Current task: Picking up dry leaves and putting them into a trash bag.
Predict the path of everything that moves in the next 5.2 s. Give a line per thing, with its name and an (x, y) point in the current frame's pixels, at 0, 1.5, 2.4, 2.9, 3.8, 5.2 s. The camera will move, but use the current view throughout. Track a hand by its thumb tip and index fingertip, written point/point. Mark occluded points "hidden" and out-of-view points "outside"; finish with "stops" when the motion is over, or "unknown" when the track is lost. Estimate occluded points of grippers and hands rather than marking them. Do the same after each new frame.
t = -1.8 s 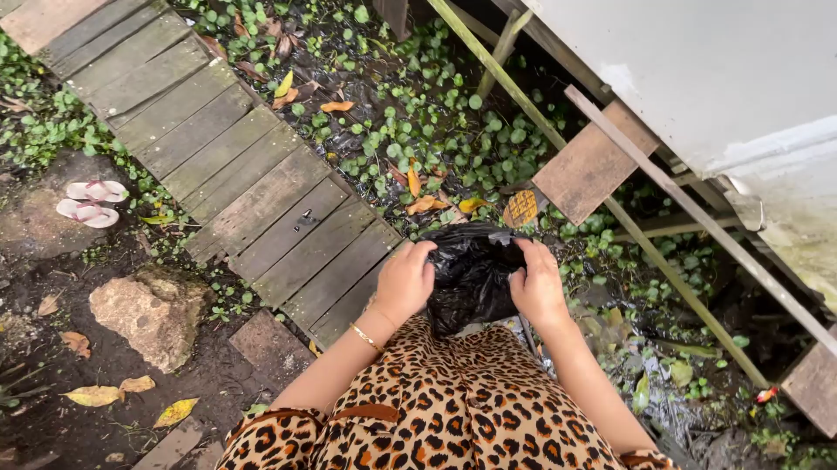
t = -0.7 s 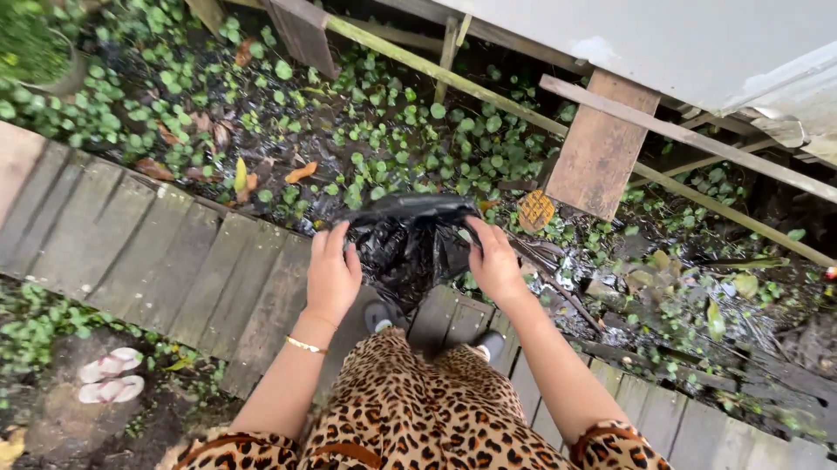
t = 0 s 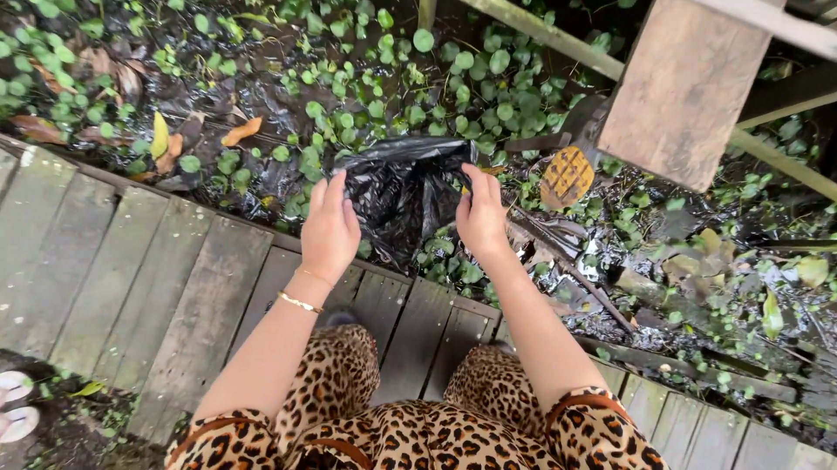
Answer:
black plastic trash bag: (403, 196) (418, 84) (421, 121) (422, 125) (430, 133) (420, 109)
broad yellow-green leaf: (492, 171) (492, 171) (492, 171) (492, 171) (492, 171) (437, 38)
left hand: (346, 202)/(340, 171) (382, 84)/(387, 58) (394, 106)/(401, 85) (397, 109)/(402, 87) (403, 113)/(405, 92) (391, 103)/(386, 84)
right hand: (467, 198)/(467, 166) (444, 107)/(442, 89) (451, 108)/(457, 100) (449, 100)/(458, 95) (450, 104)/(468, 98) (474, 50)/(471, 45)

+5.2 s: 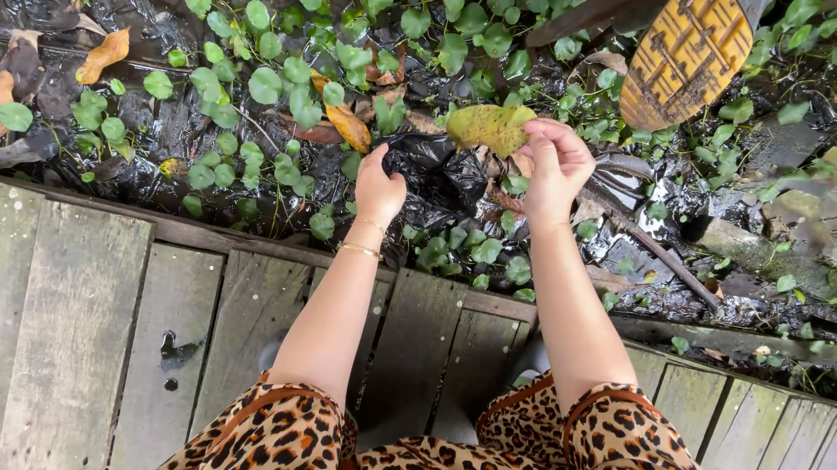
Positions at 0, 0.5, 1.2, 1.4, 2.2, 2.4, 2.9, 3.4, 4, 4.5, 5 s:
black plastic trash bag: (435, 180) (416, 194) (374, 187) (443, 173) (475, 192) (468, 190) (478, 191) (494, 191) (506, 185) (500, 182) (488, 178)
broad yellow-green leaf: (490, 128) (426, 169) (471, 157) (485, 153) (456, 168) (444, 166) (449, 169) (469, 166) (487, 162) (478, 159) (462, 157)
orange-brown dry leaf: (521, 162) (521, 162) (521, 162) (521, 162) (521, 162) (521, 162) (521, 162) (521, 162) (521, 162) (574, 150) (557, 115)
left hand: (394, 174)/(383, 144) (383, 177)/(373, 145) (417, 194)/(428, 150) (453, 198)/(476, 154) (435, 187)/(441, 152) (426, 188)/(424, 152) (432, 194)/(423, 150) (457, 196)/(451, 154) (474, 198)/(470, 154) (468, 195)/(461, 152) (455, 190)/(445, 148)
right hand: (538, 131)/(533, 125) (460, 159)/(451, 158) (430, 183)/(427, 175) (474, 175)/(496, 151) (506, 180)/(513, 169) (493, 185)/(508, 158) (514, 170)/(528, 160) (542, 195)/(549, 183) (545, 200)/(556, 185) (545, 194)/(568, 178) (560, 166)/(568, 152)

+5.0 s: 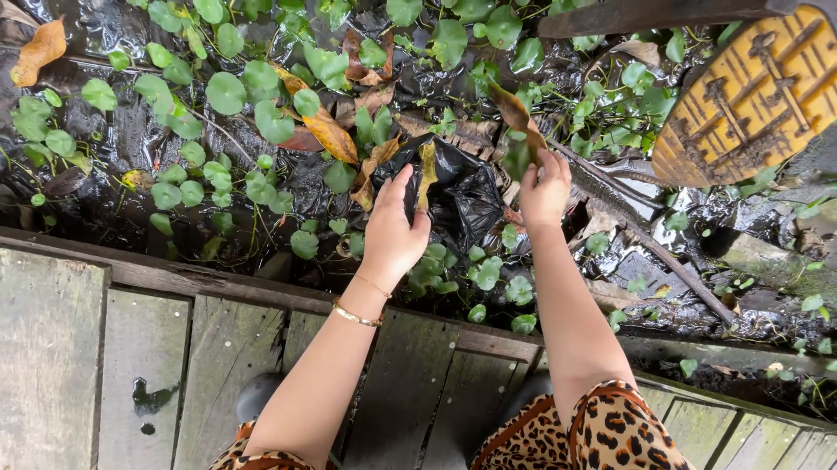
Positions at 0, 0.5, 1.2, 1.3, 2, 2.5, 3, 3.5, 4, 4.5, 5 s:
black plastic trash bag: (455, 192) (395, 208) (310, 205) (306, 207) (273, 173) (164, 226) (242, 225) (283, 208) (302, 188) (288, 174) (227, 181)
broad yellow-green leaf: (426, 172) (362, 188) (267, 193) (261, 196) (213, 159) (130, 235) (208, 230) (237, 184) (241, 166) (245, 150) (189, 167)
orange-brown dry leaf: (518, 120) (386, 130) (206, 291) (206, 292) (99, 334) outside outside (50, 341) (75, 291) (88, 227) (71, 213)
left hand: (422, 209)/(406, 166) (362, 225)/(343, 180) (289, 236)/(245, 196) (285, 236)/(241, 195) (182, 226)/(121, 171) (39, 315)/outside (131, 265)/(78, 211) (193, 226)/(165, 170) (246, 217)/(238, 164) (204, 197)/(207, 136) (174, 201)/(160, 140)
right hand: (533, 165)/(540, 149) (470, 145)/(469, 131) (358, 227)/(352, 222) (355, 231)/(348, 225) (338, 212)/(327, 203) (257, 228)/(252, 211) (309, 238)/(292, 219) (331, 228)/(312, 205) (329, 211)/(322, 191) (322, 192)/(318, 181) (319, 184)/(317, 172)

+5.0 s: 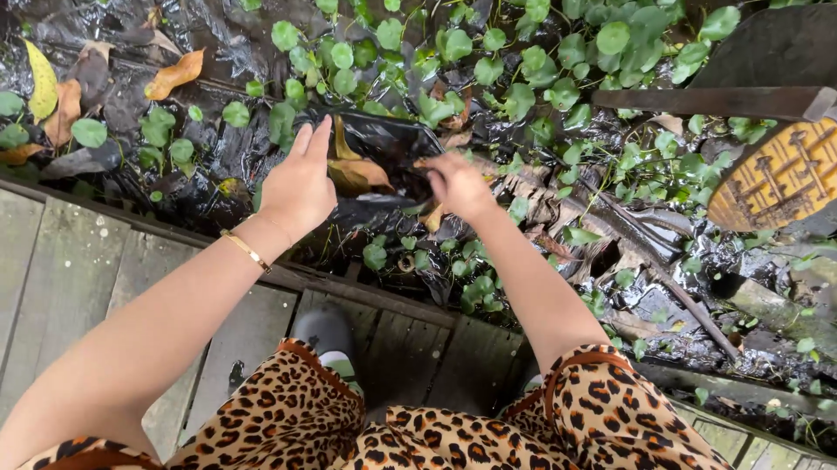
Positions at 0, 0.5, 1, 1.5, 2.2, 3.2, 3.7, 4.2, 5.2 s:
black plastic trash bag: (377, 163) (385, 149) (381, 150) (386, 143) (392, 142) (386, 153) (373, 155) (316, 151) (326, 147)
orange-brown dry leaf: (364, 174) (385, 149) (374, 143) (380, 141) (385, 138) (372, 154) (368, 167) (361, 159) (348, 144)
mottled yellow-orange leaf: hidden hidden hidden hidden hidden (434, 95) (412, 159) (350, 180) (337, 151)
left hand: (322, 179)/(323, 118) (346, 173)/(345, 109) (337, 183)/(323, 119) (341, 188)/(322, 123) (344, 191)/(324, 127) (348, 177)/(333, 112) (342, 181)/(325, 116) (346, 199)/(341, 125) (332, 191)/(320, 122)
right hand: (431, 175)/(428, 164) (478, 158)/(477, 148) (458, 167)/(458, 155) (467, 179)/(483, 170) (469, 179)/(481, 168) (503, 105)/(497, 99) (480, 138)/(470, 138) (388, 164)/(372, 162) (411, 142)/(398, 132)

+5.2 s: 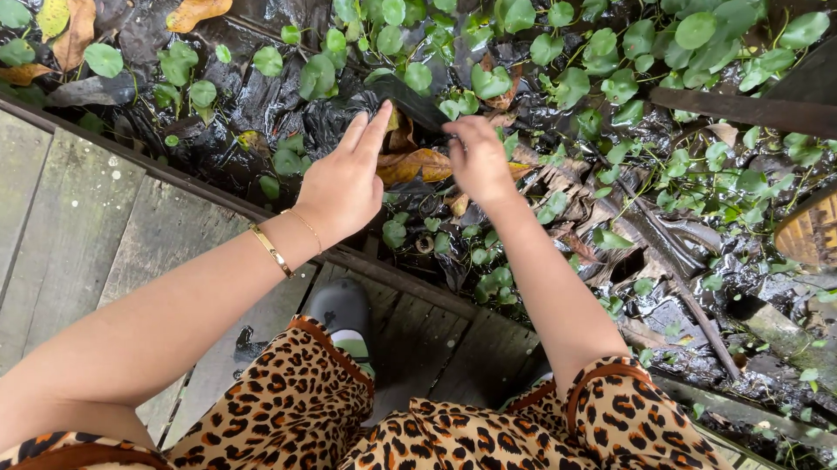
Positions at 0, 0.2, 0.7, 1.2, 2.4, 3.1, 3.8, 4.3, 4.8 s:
black plastic trash bag: (379, 131) (380, 128) (380, 133) (388, 132) (386, 142) (382, 154) (376, 143) (361, 121) (376, 112)
orange-brown dry leaf: (403, 134) (400, 128) (393, 128) (399, 126) (396, 139) (390, 148) hidden hidden hidden
mottled yellow-orange leaf: (416, 166) (417, 161) (412, 158) (420, 158) (417, 168) (414, 182) (402, 173) (409, 155) (417, 135)
curled tan dry leaf: (459, 202) (459, 202) (459, 202) (486, 160) (497, 173) (581, 138) (418, 178) (333, 134) (295, 60)
left hand: (370, 176)/(383, 104) (371, 175)/(384, 101) (367, 179)/(375, 102) (375, 187)/(381, 109) (372, 193)/(378, 116) (366, 193)/(373, 116) (376, 188)/(381, 105) (370, 174)/(379, 90) (363, 160)/(367, 74)
right hand: (454, 143)/(445, 128) (492, 141)/(488, 128) (477, 184)/(475, 172) (468, 192)/(473, 171) (501, 181)/(501, 180) (551, 128)/(558, 116) (442, 166)/(446, 166) (404, 170)/(391, 159) (490, 132)/(485, 127)

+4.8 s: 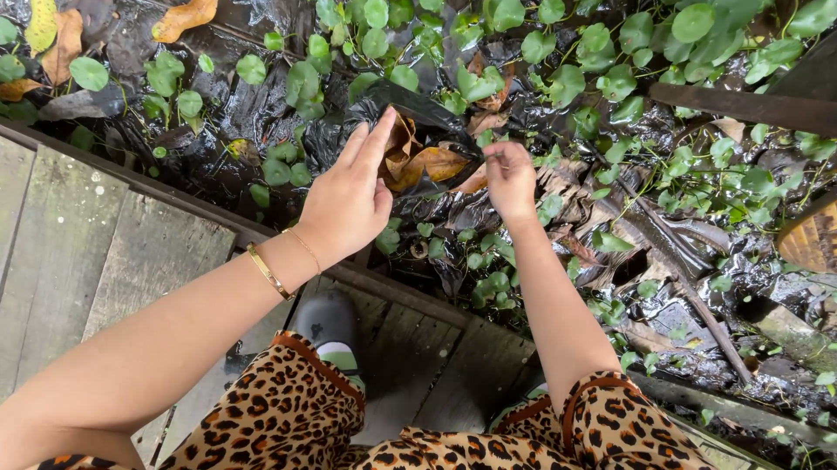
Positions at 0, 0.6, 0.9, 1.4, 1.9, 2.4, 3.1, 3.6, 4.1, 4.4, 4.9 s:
black plastic trash bag: (392, 144) (385, 134) (385, 133) (381, 143) (391, 151) (424, 141) (418, 172) (227, 314) outside outside outside
mottled yellow-orange leaf: (432, 166) (423, 153) (423, 151) (424, 158) (431, 168) (457, 156) (468, 199) (320, 352) hidden hidden hidden
curled tan dry leaf: (399, 144) (385, 140) (384, 138) (382, 146) (392, 155) (422, 138) (430, 172) hidden hidden hidden hidden
long pointed orange leaf: (473, 180) (473, 180) (473, 180) (495, 159) (502, 170) (553, 152) (643, 257) hidden hidden hidden hidden
left hand: (378, 188)/(386, 109) (366, 187)/(364, 104) (364, 193)/(360, 113) (364, 203)/(358, 126) (372, 206)/(369, 131) (400, 180)/(407, 106) (407, 206)/(418, 125) (299, 346)/(240, 237) outside outside outside
right hand: (491, 157)/(486, 152) (484, 191)/(482, 180) (482, 187)/(487, 174) (481, 189)/(490, 177) (492, 193)/(499, 185) (547, 170)/(550, 170) (566, 145)/(583, 146) (398, 191)/(400, 191) (137, 423)/(93, 415) outside outside

